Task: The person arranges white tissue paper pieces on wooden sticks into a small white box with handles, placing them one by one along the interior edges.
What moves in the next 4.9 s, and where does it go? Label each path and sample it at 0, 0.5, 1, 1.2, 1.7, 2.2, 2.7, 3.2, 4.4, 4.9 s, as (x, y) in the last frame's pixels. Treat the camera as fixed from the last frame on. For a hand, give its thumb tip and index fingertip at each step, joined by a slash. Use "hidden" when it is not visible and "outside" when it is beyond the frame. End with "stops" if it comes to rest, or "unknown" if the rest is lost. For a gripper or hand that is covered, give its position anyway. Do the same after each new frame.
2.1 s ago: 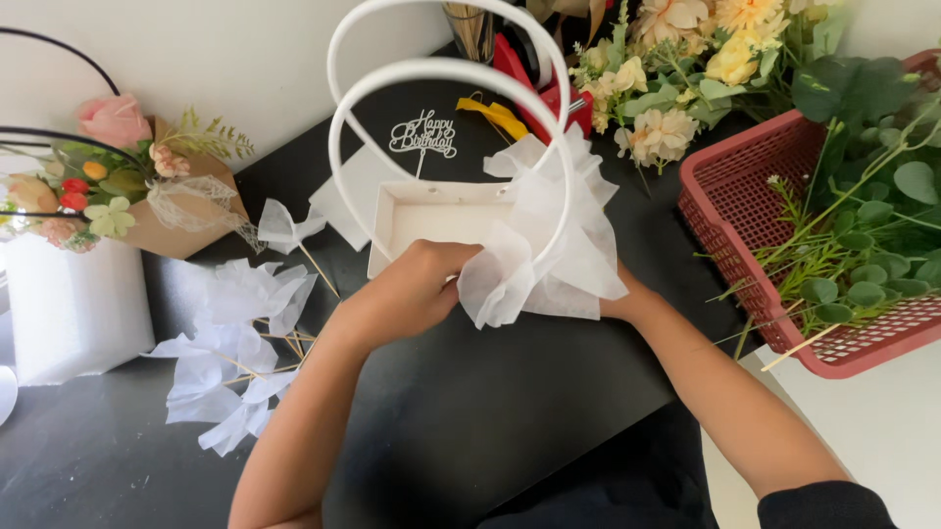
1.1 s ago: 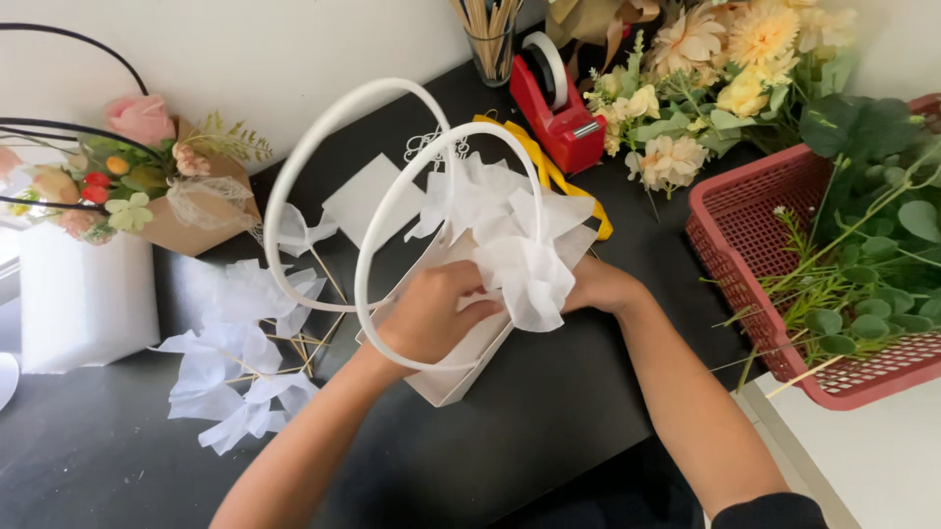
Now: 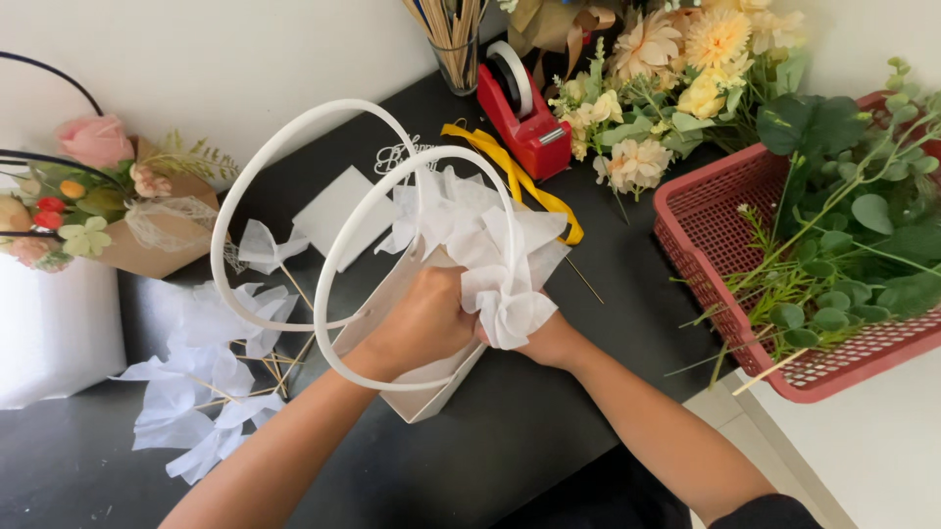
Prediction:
white tissue paper on a stick: (506, 303) (499, 295) (491, 293) (495, 290) (500, 291) (500, 289) (509, 291) (509, 283) stops
left hand: (478, 309)/(470, 310) (452, 303)/(461, 258) (463, 314)/(454, 250) (465, 320)/(461, 236) (479, 276)/(493, 260) (496, 301)/(484, 239) (507, 301)/(501, 244) (501, 273)/(495, 226) (465, 275)/(461, 216) (473, 268)/(486, 253)
right hand: (479, 360)/(499, 244) (518, 354)/(569, 245) (526, 284)/(538, 286) (524, 291)/(533, 266) (518, 291)/(508, 292) (518, 287)/(519, 275) (520, 291)/(541, 264) (532, 289)/(548, 263) (520, 289)/(526, 254) (531, 273)/(526, 262)

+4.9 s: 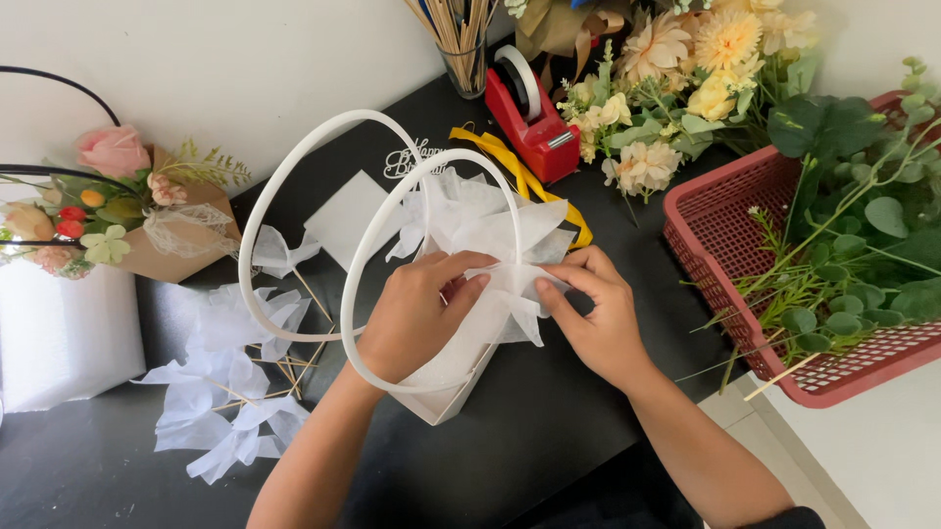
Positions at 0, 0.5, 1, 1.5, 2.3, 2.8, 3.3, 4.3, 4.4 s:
white box with loop handles: (447, 335) (447, 335) (429, 317) (431, 315) (440, 314) stops
white tissue paper on a stick: (284, 251) (284, 251) (284, 251) (271, 253) (229, 282) (392, 479) (411, 478) (305, 351) (365, 322)
left hand: (482, 277)/(495, 262) (375, 349)/(395, 320) (403, 407)/(391, 365) (287, 280)/(271, 291) (230, 291)/(237, 316) (396, 446)/(404, 439) (416, 441)/(402, 451) (341, 348)/(355, 332) (369, 345)/(366, 360)
right hand: (539, 281)/(534, 270) (573, 297)/(579, 247) (490, 363)/(515, 268) (494, 349)/(532, 265) (513, 338)/(557, 262) (462, 513)/(421, 484) (447, 466)/(429, 417) (550, 358)/(565, 343) (534, 378)/(544, 366)

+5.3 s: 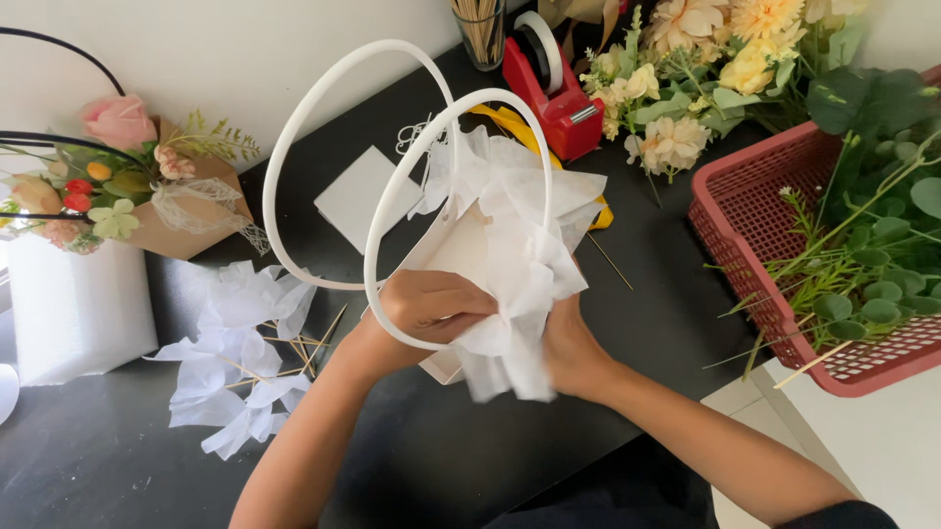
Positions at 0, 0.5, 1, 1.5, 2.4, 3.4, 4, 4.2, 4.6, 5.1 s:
white box with loop handles: (468, 279) (466, 275) (468, 278) (464, 278) (454, 280) (450, 280) (451, 289) stops
white tissue paper on a stick: (507, 335) (515, 328) (521, 329) (518, 322) (512, 310) (505, 312) (499, 305) stops
left hand: (491, 308)/(494, 314) (495, 312)/(499, 308) (499, 308)/(505, 308) (469, 307)/(504, 307) (476, 306)/(493, 304) (478, 304)/(495, 301) (460, 300)/(470, 286) (474, 307)/(482, 285) (489, 286)/(486, 280) (482, 284)/(485, 272)
right hand: (494, 357)/(579, 244) (491, 385)/(514, 346) (449, 373)/(451, 365) (449, 380)/(451, 371) (451, 379)/(452, 375) (454, 375)/(455, 375) (514, 381)/(528, 360) (509, 348)/(504, 325) (522, 331)/(510, 328) (511, 348)/(511, 322)

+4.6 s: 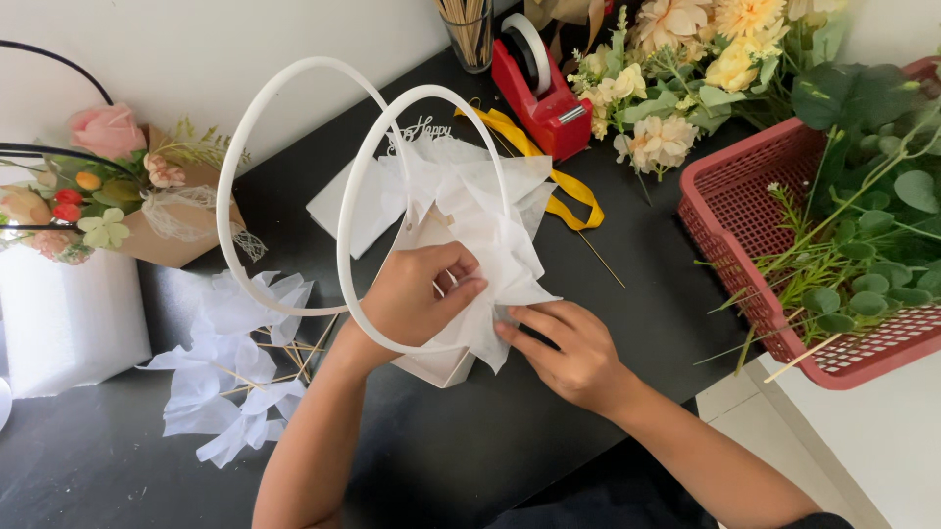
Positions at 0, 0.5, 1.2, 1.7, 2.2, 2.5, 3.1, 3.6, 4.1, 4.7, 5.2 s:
white tissue paper on a stick: (507, 250) (507, 250) (507, 250) (507, 250) (507, 250) (507, 250) (507, 250) (507, 250) (506, 251) (513, 241) (519, 230)
white tissue paper on a stick: (235, 435) (235, 435) (235, 435) (235, 435) (238, 443) (240, 448) (243, 457) (246, 495) (214, 452) (298, 299) (484, 264)
left hand: (477, 285)/(475, 279) (470, 283)/(472, 271) (397, 312)/(423, 296) (430, 314)/(463, 301) (280, 360)/(304, 344) (288, 358)/(293, 362) (294, 373)/(298, 363) (236, 416)/(253, 405) (324, 434)/(334, 440) (313, 358)/(292, 348) (448, 272)/(456, 267)
right hand: (511, 329)/(499, 326) (501, 346)/(501, 320) (547, 344)/(544, 336) (502, 356)/(484, 334) (549, 331)/(560, 345) (502, 372)/(520, 377) (509, 376)/(519, 378) (516, 374)/(519, 375) (510, 248)/(523, 225) (527, 244)/(531, 228) (531, 240)/(547, 199)

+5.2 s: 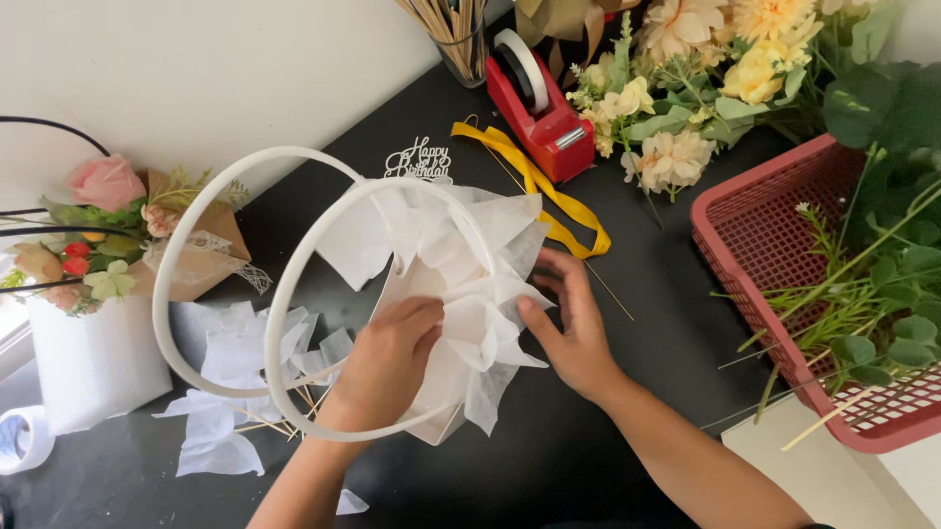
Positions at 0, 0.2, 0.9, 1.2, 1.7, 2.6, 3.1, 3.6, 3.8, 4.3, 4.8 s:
white box with loop handles: (434, 341) (436, 345) (433, 345) (424, 356) (424, 360) (428, 360) (417, 360) (416, 355) (415, 357) (412, 358) (403, 363)
white tissue paper on a stick: (473, 320) (480, 316) (480, 317) (487, 311) (484, 319) (496, 331) (489, 331) (487, 337) (479, 334) (474, 333) (463, 335)
left hand: (437, 329)/(445, 322) (456, 319)/(458, 324) (489, 311)/(487, 318) (491, 311)/(482, 311) (450, 317)/(438, 334) (460, 321)/(468, 320) (465, 327)/(455, 327) (452, 328)/(447, 338) (440, 323)/(441, 343) (420, 327)/(426, 349) (407, 323)/(417, 308)
right hand: (520, 299)/(538, 250) (505, 338)/(516, 254) (478, 363)/(509, 259) (478, 384)/(513, 261) (473, 390)/(505, 263) (474, 382)/(507, 259) (473, 394)/(494, 311) (477, 367)/(477, 342) (478, 362)/(474, 345) (471, 364)/(467, 343) (518, 368)/(516, 366)

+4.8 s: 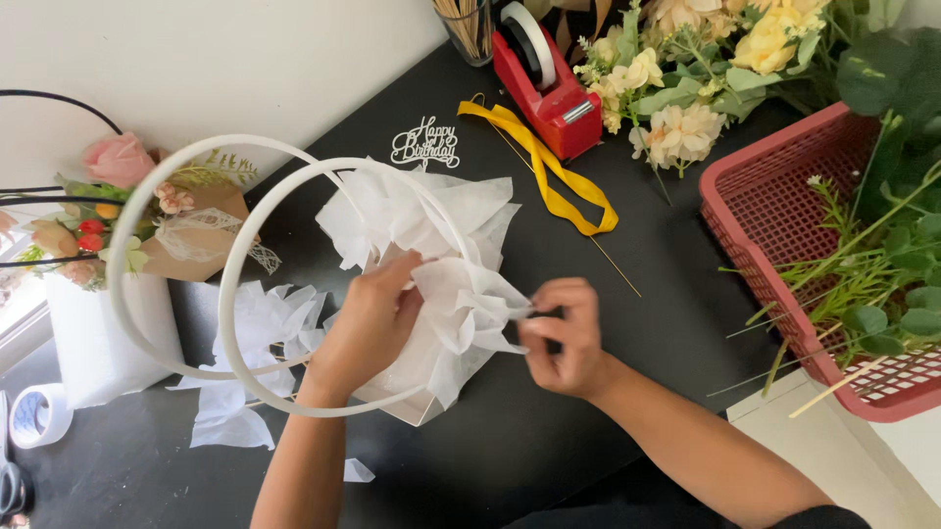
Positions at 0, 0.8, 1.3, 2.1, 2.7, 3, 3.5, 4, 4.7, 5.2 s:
white tissue paper on a stick: (470, 304) (463, 306) (457, 307) (469, 299) (456, 308) (463, 311) (460, 337) stops
white tissue paper on a stick: (324, 334) (324, 334) (324, 334) (324, 334) (324, 334) (324, 334) (324, 334) (324, 334) (337, 351) (255, 404)
left hand: (415, 292)/(425, 277) (445, 315)/(466, 294) (459, 349)/(459, 306) (454, 300)/(446, 299) (439, 315)/(428, 261) (459, 312)/(453, 294) (371, 328)/(376, 309) (296, 422)/(292, 388) (331, 386)/(316, 380) (237, 433)/(233, 459)
right hand: (526, 335)/(523, 335) (480, 317)/(482, 305) (494, 312)/(491, 301) (487, 308)/(497, 319) (501, 303)/(516, 274) (500, 305)/(505, 315) (550, 287)/(544, 262) (486, 416)/(510, 368) (432, 410)/(438, 397) (450, 429)/(454, 407)

